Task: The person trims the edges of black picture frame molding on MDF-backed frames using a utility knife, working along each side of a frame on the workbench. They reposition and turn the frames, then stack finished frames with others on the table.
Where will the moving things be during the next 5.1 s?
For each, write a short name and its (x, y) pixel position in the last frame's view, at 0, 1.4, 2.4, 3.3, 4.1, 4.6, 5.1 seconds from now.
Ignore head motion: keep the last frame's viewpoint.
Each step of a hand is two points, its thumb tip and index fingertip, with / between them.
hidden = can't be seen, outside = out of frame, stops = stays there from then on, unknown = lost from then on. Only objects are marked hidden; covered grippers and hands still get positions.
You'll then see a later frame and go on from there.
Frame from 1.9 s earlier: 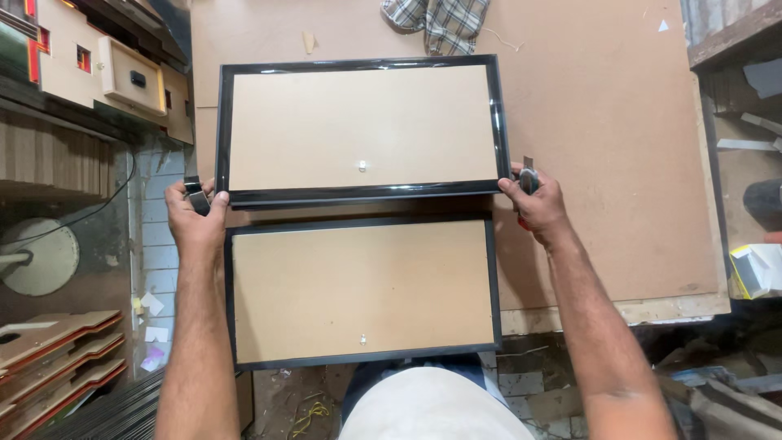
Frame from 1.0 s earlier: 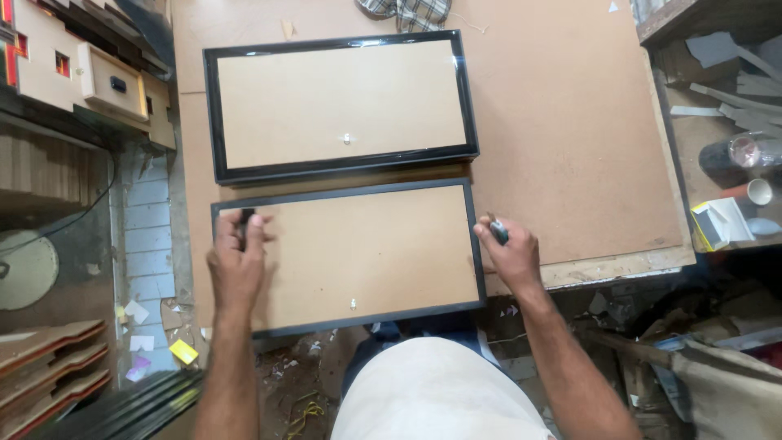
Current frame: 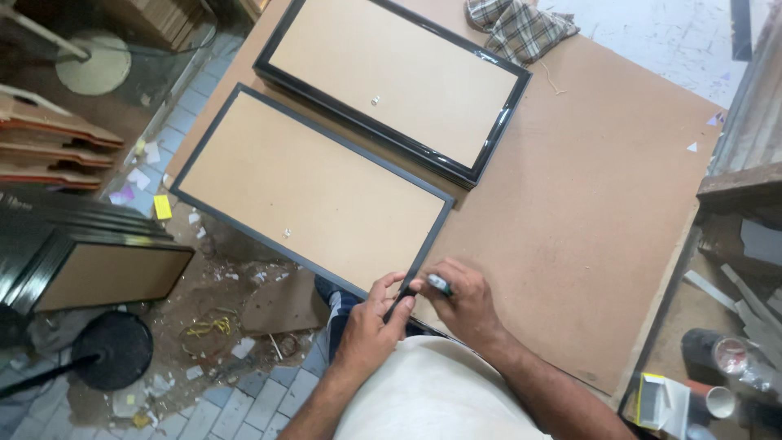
roll of black tape: (396, 304) (370, 340) (378, 337) (366, 309) (203, 229) (204, 225) (206, 224)
teal and red utility knife: (440, 285) (460, 209) (404, 329) (409, 296) (403, 354) (405, 335) (407, 335)
left hand: (408, 303)/(402, 283) (386, 328)/(385, 330) (387, 324)/(387, 332) (368, 308)/(368, 302) (218, 240)/(214, 235) (237, 227)/(231, 222) (237, 226)/(227, 221)
right hand: (421, 281)/(430, 279) (438, 216)/(455, 207) (405, 337)/(410, 328) (391, 296)/(387, 295) (396, 334)/(401, 340) (397, 316)/(403, 323) (396, 319)/(414, 332)

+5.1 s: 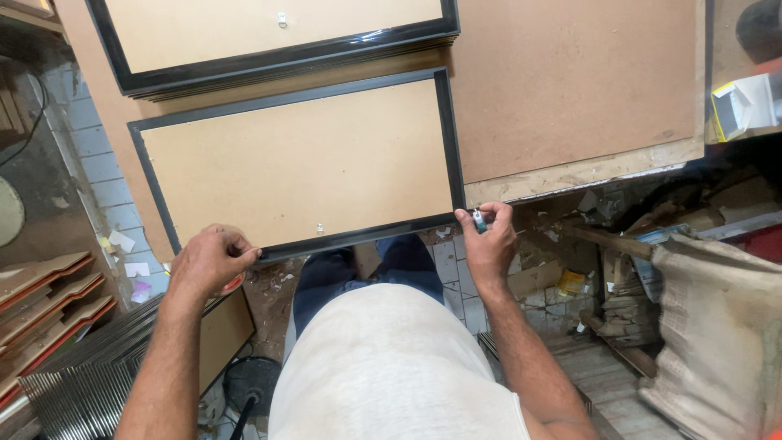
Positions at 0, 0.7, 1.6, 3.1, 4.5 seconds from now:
roll of black tape: (231, 276) (165, 290) (162, 277) (160, 275) (150, 129)
teal and red utility knife: (479, 221) (400, 259) (350, 267) (193, 271) (447, 78)
left hand: (257, 255)/(245, 258) (171, 282)/(189, 271) (176, 282)/(177, 280) (172, 279)/(172, 275) (180, 119)/(172, 120)
right hand: (460, 215)/(482, 213) (397, 255)/(428, 224) (358, 259)/(378, 234) (169, 279)/(203, 271) (430, 66)/(443, 77)

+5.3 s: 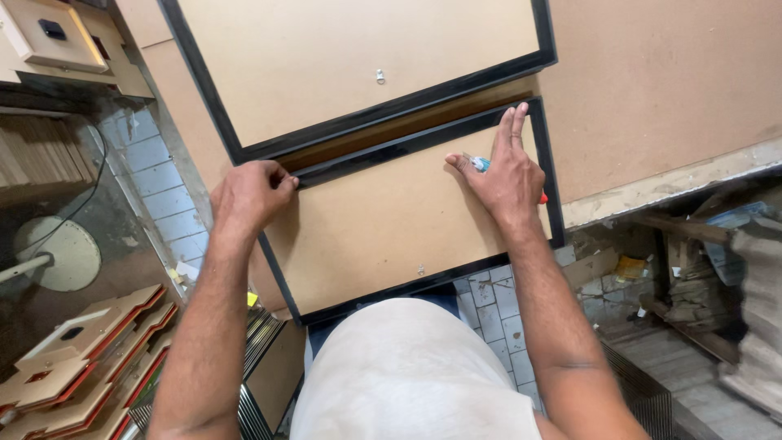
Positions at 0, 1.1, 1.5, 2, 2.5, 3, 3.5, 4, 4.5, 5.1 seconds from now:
roll of black tape: (276, 183) (219, 205) (220, 202) (225, 200) (220, 204) (222, 200) (210, 264) (279, 320) (300, 343) (300, 339)
teal and red utility knife: (484, 166) (466, 169) (459, 170) (232, 265) (250, 213) (258, 222) (250, 184) (268, 263) (232, 194) (235, 197)
left hand: (297, 180)/(285, 180) (234, 206)/(233, 213) (236, 203)/(234, 214) (239, 203)/(240, 204) (227, 202)/(234, 200) (228, 201)/(234, 202) (212, 260)/(215, 254) (280, 319)/(279, 307) (293, 330)/(300, 326) (293, 325)/(302, 322)
right hand: (449, 157)/(517, 108) (431, 153)/(488, 108) (419, 155)/(489, 109) (203, 286)/(230, 196) (250, 224)/(254, 202) (255, 235)/(263, 211) (229, 200)/(256, 194) (257, 283)/(266, 272) (227, 208)/(234, 195) (232, 216)/(252, 199)

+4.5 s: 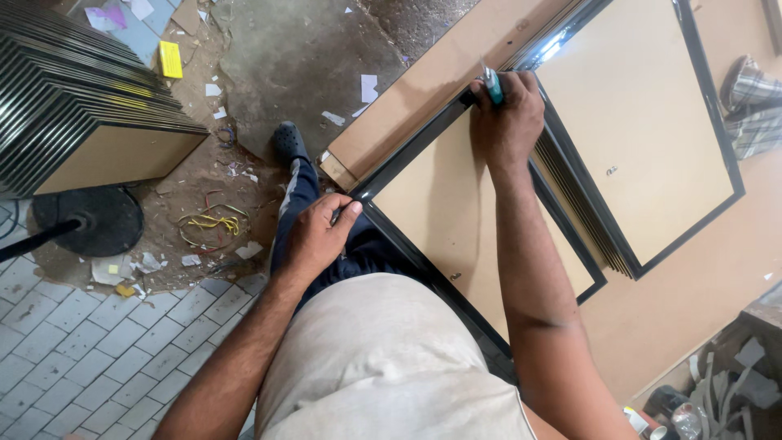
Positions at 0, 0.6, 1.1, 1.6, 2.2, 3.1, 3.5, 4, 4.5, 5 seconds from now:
black picture frame with MDF back: (477, 226) (477, 226) (477, 226) (477, 226) (477, 226) (512, 267) (645, 159) (643, 137) stops
roll of black tape: (338, 216) (331, 210) (328, 206) (324, 207) (323, 160) (396, 156) (576, 46) (571, 60) (560, 68) (450, 235)
teal and red utility knife: (492, 86) (490, 89) (373, 193) (358, 207) (427, 240) (583, 407) (689, 320) (666, 281) (678, 303) (507, 241)
left hand: (358, 205)/(351, 205) (351, 198)/(345, 201) (347, 198)/(342, 198) (342, 199)/(338, 198) (340, 174)/(330, 149) (417, 177)/(402, 136) (579, 79)/(604, 22) (536, 101)/(597, 41) (553, 110)/(585, 47) (467, 235)/(465, 225)
right hand: (472, 83)/(489, 86) (462, 90)/(490, 108) (365, 200)/(377, 191) (360, 223)/(376, 219) (411, 237)/(427, 243) (575, 392)/(579, 371) (684, 304)/(690, 289) (637, 280)/(657, 281) (655, 289)/(699, 299) (473, 242)/(479, 224)

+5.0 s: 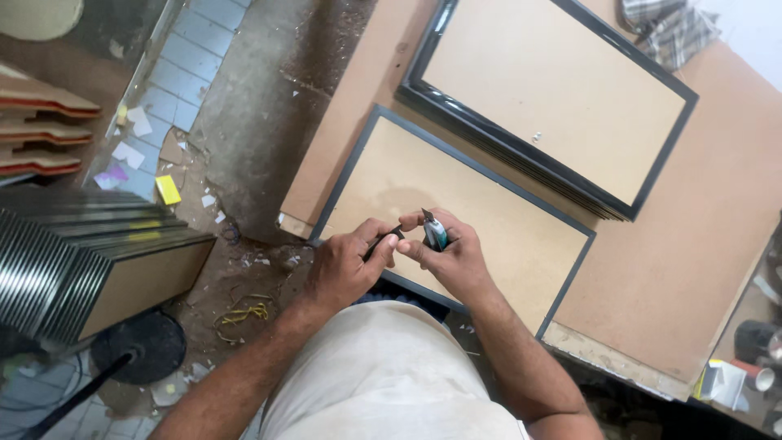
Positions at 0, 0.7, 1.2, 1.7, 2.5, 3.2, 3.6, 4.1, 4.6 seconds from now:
roll of black tape: (380, 244) (305, 273) (300, 262) (301, 259) (298, 257) (302, 264) (397, 290) (365, 279) (359, 282)
teal and red utility knife: (435, 231) (390, 120) (379, 111) (382, 105) (327, 243) (351, 254) (446, 281) (553, 382) (555, 365)
left hand: (393, 239)/(392, 231) (320, 265)/(311, 260) (314, 249)/(311, 252) (312, 245)/(312, 249) (310, 243)/(310, 246) (310, 257)/(305, 259) (417, 289)/(413, 281) (386, 293)/(375, 283) (387, 278)/(377, 271)
right hand: (403, 243)/(406, 225) (372, 121)/(384, 115) (364, 107)/(378, 107) (361, 99)/(378, 91) (326, 251)/(341, 242) (342, 264)/(352, 250) (418, 286)/(424, 286) (542, 362)/(542, 370) (548, 347)/(552, 354)

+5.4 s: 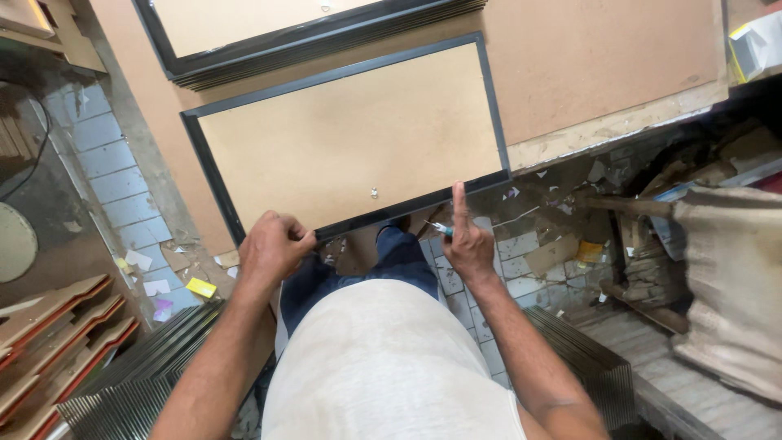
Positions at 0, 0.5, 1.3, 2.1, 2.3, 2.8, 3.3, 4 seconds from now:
roll of black tape: (293, 242) (206, 271) (218, 263) (216, 267) (215, 265) (213, 265) (238, 211) (199, 103)
teal and red utility knife: (445, 230) (426, 226) (391, 234) (242, 279) (240, 276) (249, 252) (300, 200) (497, 45)
left hand: (312, 236)/(300, 239) (216, 260)/(220, 257) (233, 262)/(231, 263) (225, 262)/(226, 260) (225, 262)/(226, 261) (222, 265)/(222, 261) (256, 208)/(255, 206) (237, 104)/(223, 100)
right hand: (455, 222)/(468, 183) (419, 226)/(449, 186) (396, 236)/(423, 198) (233, 283)/(249, 279) (233, 284)/(249, 281) (225, 261)/(256, 250) (271, 204)/(276, 204) (477, 36)/(488, 40)

